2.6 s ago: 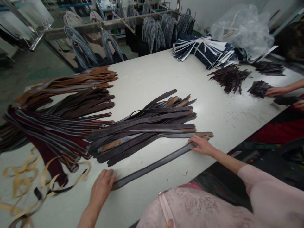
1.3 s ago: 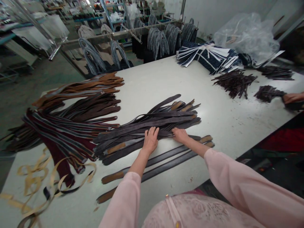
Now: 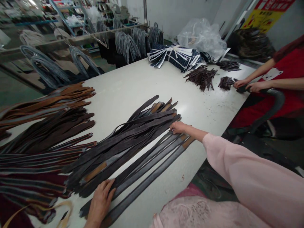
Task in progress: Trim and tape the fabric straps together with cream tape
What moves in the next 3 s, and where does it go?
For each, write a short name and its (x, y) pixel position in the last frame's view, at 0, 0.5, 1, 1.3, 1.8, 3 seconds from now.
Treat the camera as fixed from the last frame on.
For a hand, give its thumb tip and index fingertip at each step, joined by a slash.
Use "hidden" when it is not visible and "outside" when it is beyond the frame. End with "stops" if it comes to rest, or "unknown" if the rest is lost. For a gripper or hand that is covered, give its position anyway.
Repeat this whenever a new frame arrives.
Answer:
grey fabric strap with tan ends: (137, 161) (140, 156) (134, 151) (130, 162) stops
grey fabric strap with tan ends: hidden hidden hidden hidden (135, 134) (153, 188)
left hand: (115, 190)/(115, 181) (111, 176)/(109, 179) (114, 171)/(112, 165) (130, 158)/(130, 150) (145, 146)/(143, 135) outside/(120, 222)
right hand: (175, 133)/(173, 131) (173, 130)/(171, 128) (167, 129)/(163, 127) (160, 127)/(158, 128) (157, 128)/(157, 129) (194, 162)/(189, 154)

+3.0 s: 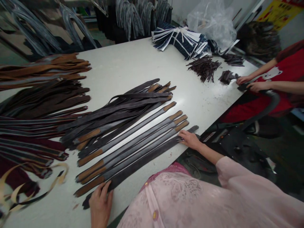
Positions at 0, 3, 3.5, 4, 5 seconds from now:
grey fabric strap with tan ends: (128, 132) (128, 132) (128, 132) (128, 132) (135, 132)
grey fabric strap with tan ends: (143, 161) (164, 154) (154, 160) stops
right hand: (181, 142)/(178, 136) (191, 130)/(187, 126) (175, 115)/(171, 110) (149, 108)/(145, 105) (160, 111)/(158, 109)

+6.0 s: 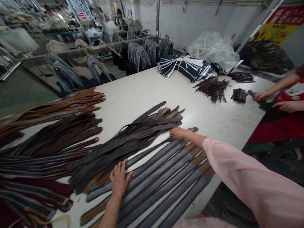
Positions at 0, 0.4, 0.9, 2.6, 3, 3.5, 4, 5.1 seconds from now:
grey fabric strap with tan ends: (145, 153) (147, 150) (142, 157) (137, 154) (143, 162) stops
left hand: (130, 171)/(125, 161) (131, 172)/(126, 161) (128, 168)/(127, 159) (105, 171)/(102, 172) (124, 187)/(123, 176) outside/(88, 222) outside unknown
right hand: (173, 137)/(171, 137) (178, 130)/(176, 130) (165, 140)/(159, 137) (168, 132)/(170, 128) (171, 142)/(170, 138) (175, 149)/(173, 143) unknown

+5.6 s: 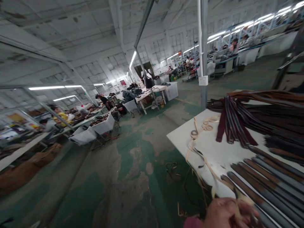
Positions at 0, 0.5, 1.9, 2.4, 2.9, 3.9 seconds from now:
roll of cream-backed tape with loose length: (199, 158) (199, 157) (206, 141) (230, 149) (243, 157) outside
small metal thread snips: hidden hidden (245, 171) outside hidden hidden
left hand: (236, 204)/(253, 216) (235, 207)/(251, 208) (237, 165)/(242, 170) outside outside outside

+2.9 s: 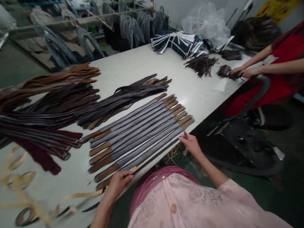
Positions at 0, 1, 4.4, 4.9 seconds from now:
grey fabric strap with tan ends: (150, 151) (150, 151) (145, 156) (146, 154)
roll of cream-backed tape with loose length: (71, 199) (136, 155) outside outside
small metal thread snips: (185, 135) (194, 116) (145, 156) (144, 156)
left hand: (135, 175)/(133, 181) (137, 157)/(135, 165) unknown
right hand: (180, 138)/(183, 140) (194, 118)/(194, 120) (141, 162)/(146, 160) (141, 162)/(146, 161)

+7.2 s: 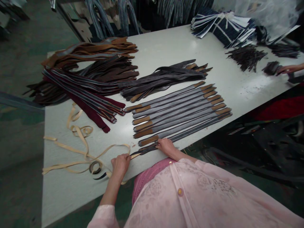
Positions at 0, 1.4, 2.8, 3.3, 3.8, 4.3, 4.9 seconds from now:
grey fabric strap with tan ends: (185, 133) (185, 134) (182, 134) (191, 127) stops
roll of cream-backed tape with loose length: (96, 167) (89, 172) (88, 174) (116, 164) (164, 132) (173, 122) (192, 119)
small metal thread snips: (159, 142) (143, 146) (150, 153) (183, 133) (206, 114) (214, 119) (233, 111)
left hand: (130, 156)/(130, 159) (116, 163)/(116, 170) (125, 159)/(125, 165) (166, 138)/(165, 146) (207, 120)/(202, 112) (215, 113)/(212, 117) (220, 117)/(216, 120)
right hand: (157, 146)/(158, 145) (140, 153)/(144, 148) (148, 156)/(150, 153) (177, 138)/(175, 132) (200, 118)/(199, 119) (207, 122)/(206, 123) (227, 111)/(226, 113)

